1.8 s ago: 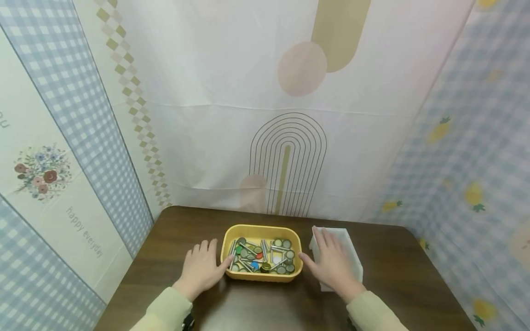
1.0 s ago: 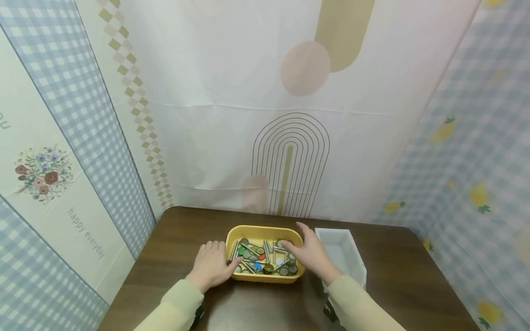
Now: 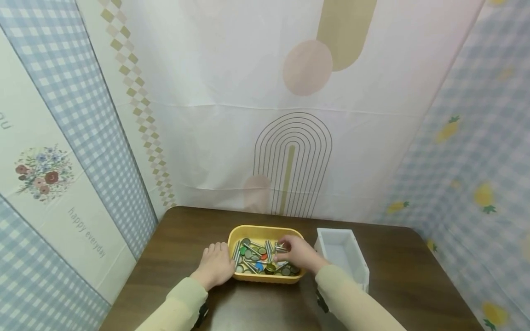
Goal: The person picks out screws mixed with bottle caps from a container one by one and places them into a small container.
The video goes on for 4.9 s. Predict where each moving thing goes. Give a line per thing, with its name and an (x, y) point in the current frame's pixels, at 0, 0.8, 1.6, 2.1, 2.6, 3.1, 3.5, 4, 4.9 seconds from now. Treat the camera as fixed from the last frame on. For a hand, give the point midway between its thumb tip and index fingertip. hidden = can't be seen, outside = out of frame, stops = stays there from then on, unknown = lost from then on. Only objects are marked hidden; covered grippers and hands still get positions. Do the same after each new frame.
silver metal screw: (282, 267) hidden hidden (277, 253) (278, 249) (291, 240) (313, 234) (330, 247) (328, 259)
right hand: (277, 250) (278, 270) (280, 270) (282, 257) (280, 251) (295, 243) (316, 237) (333, 252) (333, 266)

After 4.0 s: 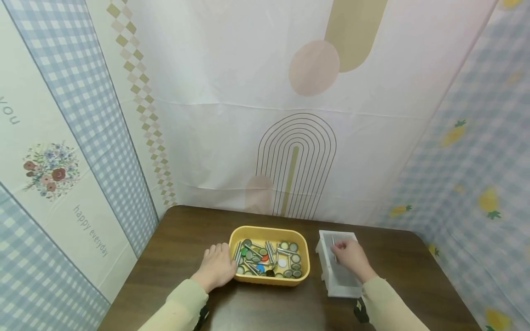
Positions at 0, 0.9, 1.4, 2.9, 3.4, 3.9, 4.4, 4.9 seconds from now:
silver metal screw: (334, 244) (332, 255) (332, 257) hidden (343, 263) stops
right hand: (335, 249) (336, 263) (336, 263) (307, 235) (288, 255) (288, 262) (289, 260) (287, 256)

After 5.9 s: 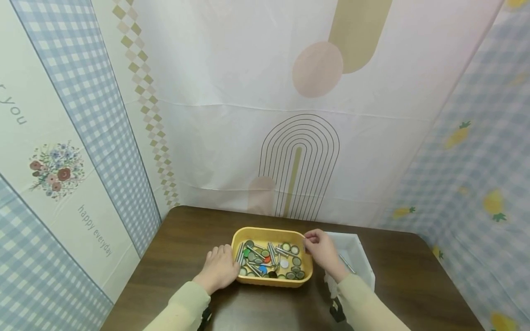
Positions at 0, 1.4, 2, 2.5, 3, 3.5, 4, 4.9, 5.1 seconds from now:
silver metal screw: (308, 238) (338, 256) (339, 258) (341, 259) (343, 261) stops
right hand: (306, 238) (339, 256) (340, 259) (342, 253) (334, 241) (297, 240) (281, 250) (282, 256) (281, 255)

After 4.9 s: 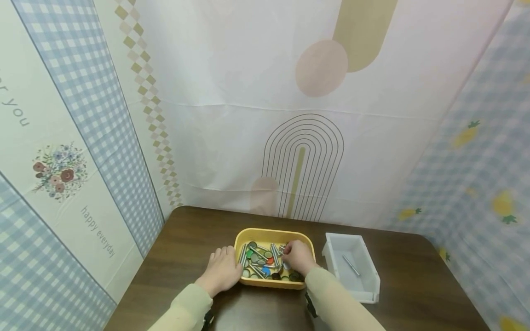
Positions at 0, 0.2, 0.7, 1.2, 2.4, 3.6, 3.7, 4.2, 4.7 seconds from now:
silver metal screw: (283, 251) (283, 251) (284, 250) (285, 247) (328, 238) (340, 256) (340, 256) (339, 257) hidden
right hand: (285, 257) (285, 256) (285, 256) (290, 253) (330, 237) (342, 259) stops

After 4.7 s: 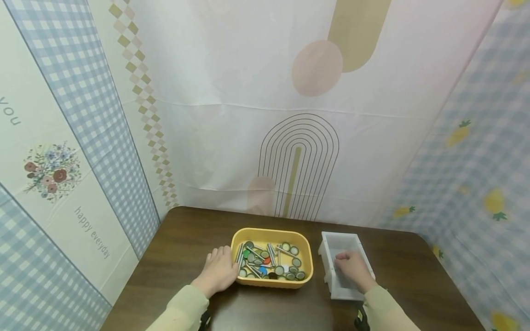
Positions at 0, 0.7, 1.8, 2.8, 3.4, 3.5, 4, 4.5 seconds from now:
right hand: (338, 260) (333, 237) (282, 254) (280, 259) (290, 254) (288, 254) (280, 253) (289, 263)

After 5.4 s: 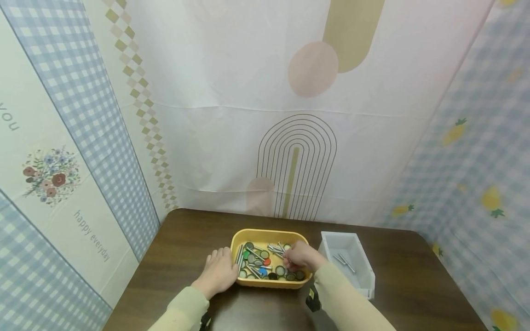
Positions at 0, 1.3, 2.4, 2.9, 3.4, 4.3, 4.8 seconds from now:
silver metal screw: (283, 253) (305, 238) (335, 247) (334, 253) (334, 254) hidden hidden
right hand: (285, 259) (305, 242) (336, 253) (337, 260) (337, 262) (338, 245) (300, 237)

